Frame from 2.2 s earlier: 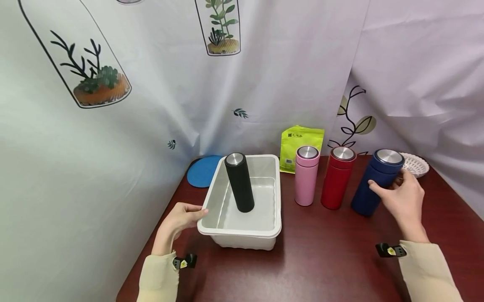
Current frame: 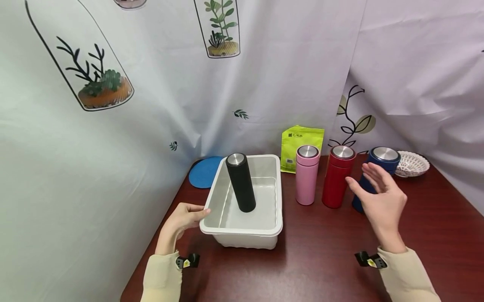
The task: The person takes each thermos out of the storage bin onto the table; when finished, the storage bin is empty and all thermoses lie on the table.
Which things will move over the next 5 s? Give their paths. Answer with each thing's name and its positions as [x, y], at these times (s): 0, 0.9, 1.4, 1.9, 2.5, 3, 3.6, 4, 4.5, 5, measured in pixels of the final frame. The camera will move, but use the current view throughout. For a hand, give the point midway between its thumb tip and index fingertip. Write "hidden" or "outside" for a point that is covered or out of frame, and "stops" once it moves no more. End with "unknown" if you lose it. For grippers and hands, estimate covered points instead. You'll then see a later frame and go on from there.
black thermos: [241, 183] [241, 183] [241, 183] [241, 183] [241, 183] [241, 183] [240, 183] [243, 182] [245, 177] [246, 172]
right hand: [359, 172] [303, 171] [272, 173] [263, 174] [250, 174] [243, 173] [234, 177] [237, 178] [240, 173] [241, 168]

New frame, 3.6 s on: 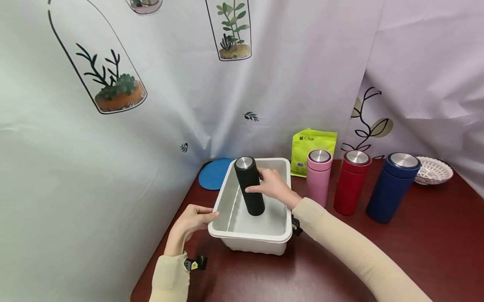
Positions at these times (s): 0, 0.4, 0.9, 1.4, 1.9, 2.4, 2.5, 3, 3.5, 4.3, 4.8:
black thermos: [250, 186] [253, 185] [255, 180] [255, 175] [258, 174] [263, 175] [265, 175] [273, 170] [292, 174] [328, 178] [342, 184]
right hand: [243, 180] [246, 181] [249, 176] [251, 171] [254, 170] [260, 172] [261, 171] [273, 167] [293, 170] [331, 174] [347, 184]

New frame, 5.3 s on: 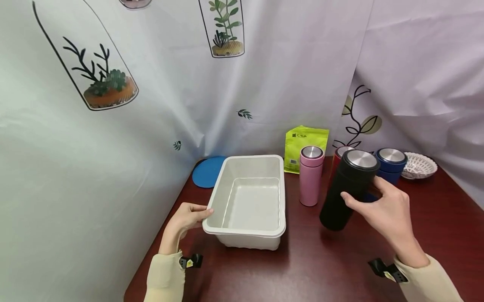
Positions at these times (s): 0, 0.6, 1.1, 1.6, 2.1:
black thermos: [348, 190] [368, 196] [388, 201] [403, 202] hidden
right hand: [352, 190] [372, 195] [392, 199] [408, 202] unknown

